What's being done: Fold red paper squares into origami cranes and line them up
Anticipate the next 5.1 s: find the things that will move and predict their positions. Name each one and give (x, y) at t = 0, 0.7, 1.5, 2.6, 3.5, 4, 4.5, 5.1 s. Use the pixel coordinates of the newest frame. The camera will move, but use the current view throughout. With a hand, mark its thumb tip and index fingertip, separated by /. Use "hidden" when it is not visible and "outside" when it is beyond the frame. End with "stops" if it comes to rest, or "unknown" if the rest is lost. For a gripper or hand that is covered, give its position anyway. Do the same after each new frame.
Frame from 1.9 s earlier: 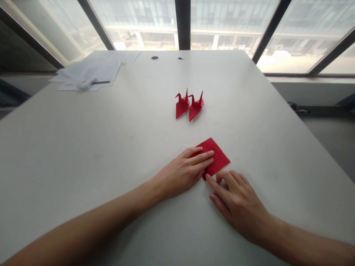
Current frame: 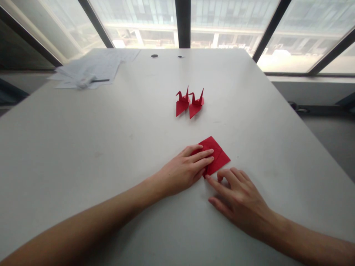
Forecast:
right hand: (213, 195)/(207, 179) (212, 201)/(205, 183) (214, 192)/(207, 175) (218, 173)/(217, 155) (219, 183)/(212, 174) (221, 168)/(213, 160) (221, 170)/(213, 166) (219, 170)/(214, 170)

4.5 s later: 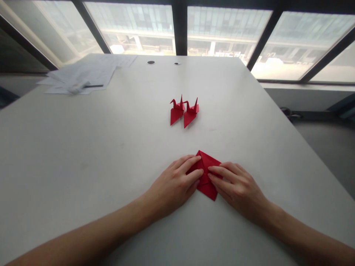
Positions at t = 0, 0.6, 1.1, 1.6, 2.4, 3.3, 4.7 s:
left hand: (199, 180)/(204, 174) (199, 181)/(205, 175) (204, 188)/(208, 179) (204, 186)/(208, 178) (204, 186)/(208, 179) (202, 187)/(211, 180) (204, 187)/(212, 179)
right hand: (216, 182)/(208, 177) (214, 182)/(209, 182) (216, 184)/(212, 188) (214, 184)/(212, 187) (215, 186)/(215, 192) (219, 181)/(210, 173) (215, 167)/(205, 160)

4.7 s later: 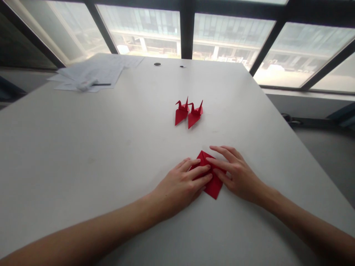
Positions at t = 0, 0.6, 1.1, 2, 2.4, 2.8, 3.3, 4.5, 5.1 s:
left hand: (206, 186)/(214, 179) (204, 186)/(213, 179) (204, 185)/(214, 178) (204, 185)/(214, 178) (204, 184)/(214, 177) (203, 184)/(207, 183) (207, 186)/(208, 186) (206, 189)/(213, 186) (205, 189)/(213, 186)
right hand: (218, 167)/(207, 160) (223, 174)/(218, 148) (214, 160)/(204, 154) (233, 184)/(222, 179) (220, 181)/(210, 174) (219, 190)/(210, 178) (220, 188)/(208, 178) (221, 188)/(208, 177) (223, 192)/(209, 175)

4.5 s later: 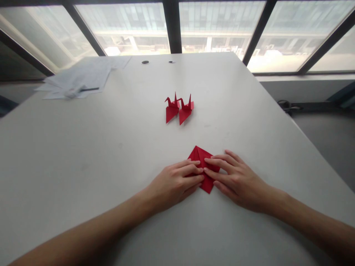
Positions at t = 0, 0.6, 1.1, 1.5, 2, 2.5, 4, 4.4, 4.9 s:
left hand: (200, 185)/(207, 180) (199, 184)/(207, 180) (199, 185)/(207, 180) (196, 175)/(204, 175) (188, 176)/(200, 159) (185, 154)/(194, 139) (185, 204)/(197, 182) (199, 179)/(203, 176) (199, 184)/(199, 179)
right hand: (215, 182)/(202, 172) (217, 186)/(203, 170) (216, 192)/(204, 177) (213, 195)/(203, 176) (212, 195)/(203, 177) (213, 192)/(203, 176) (213, 190)/(201, 177) (213, 184)/(202, 176) (210, 181)/(202, 178)

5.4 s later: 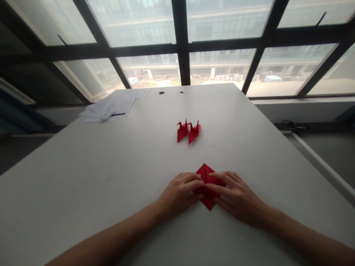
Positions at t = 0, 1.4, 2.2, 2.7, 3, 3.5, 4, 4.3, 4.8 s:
partly folded red paper square: (207, 185) (207, 190) (204, 181) (198, 176) (200, 173) (201, 174) (202, 176) stops
left hand: (203, 195)/(206, 188) (198, 189)/(203, 187) (199, 188)/(202, 170) (197, 181)/(200, 175) (195, 185)/(207, 175) (200, 184)/(201, 181) (197, 184)/(200, 185) (195, 183)/(197, 186) (195, 183)/(196, 185)
right hand: (218, 196)/(206, 187) (222, 182)/(218, 180) (218, 194)/(211, 188) (215, 204)/(206, 192) (216, 192)/(207, 177) (215, 191)/(208, 180) (221, 183)/(215, 175) (220, 190)/(213, 184) (222, 195)/(212, 191)

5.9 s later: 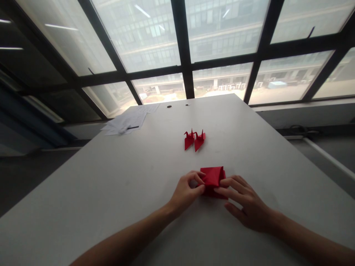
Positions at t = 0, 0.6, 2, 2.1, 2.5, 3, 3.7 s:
partly folded red paper square: (213, 182) (211, 183) (205, 184) (206, 184) (209, 186) (209, 189) (209, 189)
left hand: (206, 187)/(203, 188) (199, 175)/(199, 177) (196, 165)/(198, 156) (198, 169)/(197, 157) (209, 197)/(214, 182) (203, 185)/(205, 168) (206, 189)/(207, 170)
right hand: (226, 203)/(217, 193) (220, 218)/(213, 210) (208, 173)/(206, 168) (209, 172)/(206, 162) (213, 171)/(210, 168) (213, 177)/(206, 167) (213, 180)/(205, 168)

